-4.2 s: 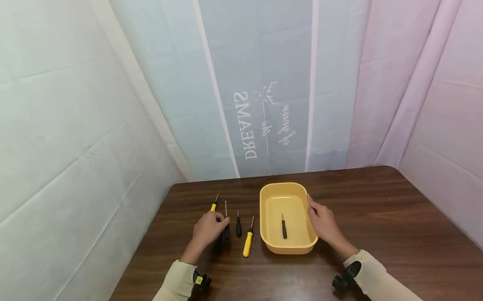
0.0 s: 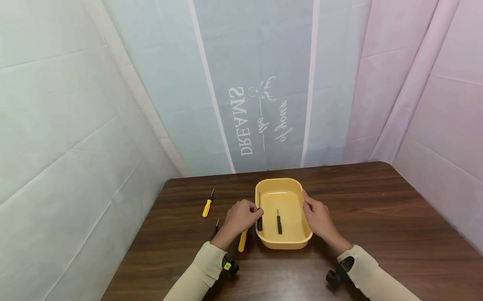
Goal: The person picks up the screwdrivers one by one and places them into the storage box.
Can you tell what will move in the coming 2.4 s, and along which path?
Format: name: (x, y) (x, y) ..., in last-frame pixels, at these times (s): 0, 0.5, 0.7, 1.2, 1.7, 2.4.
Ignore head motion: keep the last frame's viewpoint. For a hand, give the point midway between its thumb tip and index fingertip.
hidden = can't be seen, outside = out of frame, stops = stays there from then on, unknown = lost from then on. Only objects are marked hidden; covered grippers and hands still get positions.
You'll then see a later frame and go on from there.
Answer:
long black-handled screwdriver: (260, 214) (263, 213) (263, 210) (267, 208) (270, 213) (280, 224)
left hand: (261, 217) (263, 215) (264, 212) (267, 210) (271, 215) (280, 226)

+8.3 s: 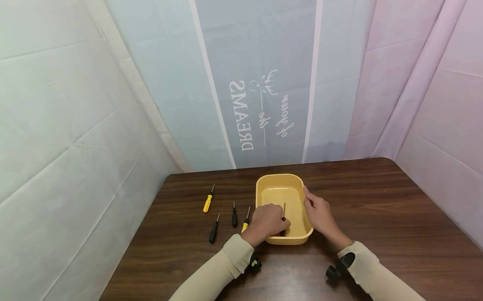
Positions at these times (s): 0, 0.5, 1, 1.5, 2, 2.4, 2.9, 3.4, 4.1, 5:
left hand: (285, 226) (285, 225) (286, 223) (286, 223) (291, 227) (292, 222) (292, 218) (285, 213) (277, 218) (257, 206)

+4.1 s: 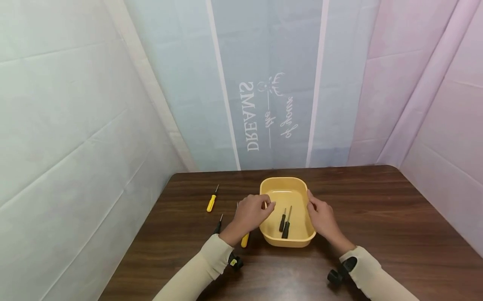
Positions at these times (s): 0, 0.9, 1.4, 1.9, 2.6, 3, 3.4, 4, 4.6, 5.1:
left hand: (277, 208) (259, 196) (253, 202) (246, 202) (237, 196) (233, 196) (228, 195) (224, 196) (217, 195) (216, 198)
right hand: (314, 197) (311, 188) (313, 192) (313, 192) (310, 186) stops

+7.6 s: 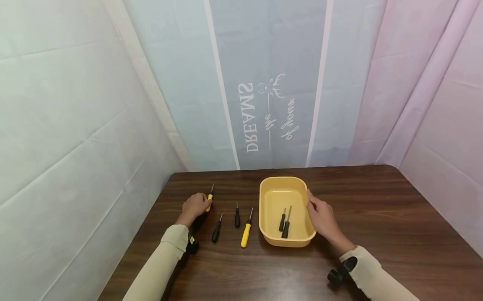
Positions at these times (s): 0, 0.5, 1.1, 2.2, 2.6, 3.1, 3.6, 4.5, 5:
small yellow-handled screwdriver: (210, 198) (209, 199) (211, 200) (214, 201) (217, 198) (222, 195) (228, 195) (237, 200) (243, 207)
left hand: (210, 205) (212, 205) (212, 205) (215, 206) (218, 203) (223, 201) (229, 201) (236, 206) (243, 213)

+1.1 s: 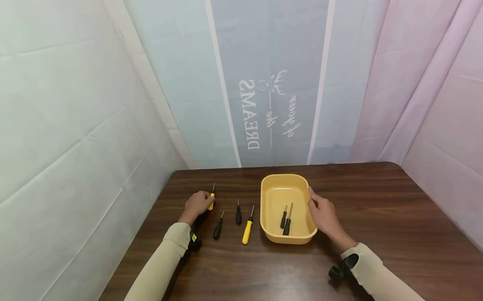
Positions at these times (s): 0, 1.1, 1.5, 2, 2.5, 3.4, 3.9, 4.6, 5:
small yellow-handled screwdriver: (212, 197) (215, 198) (218, 195) (223, 193) (229, 193) (238, 197) (244, 204) (250, 203) (253, 205)
left hand: (214, 203) (217, 203) (219, 201) (224, 199) (230, 199) (238, 203) (245, 211) (251, 210) (256, 211)

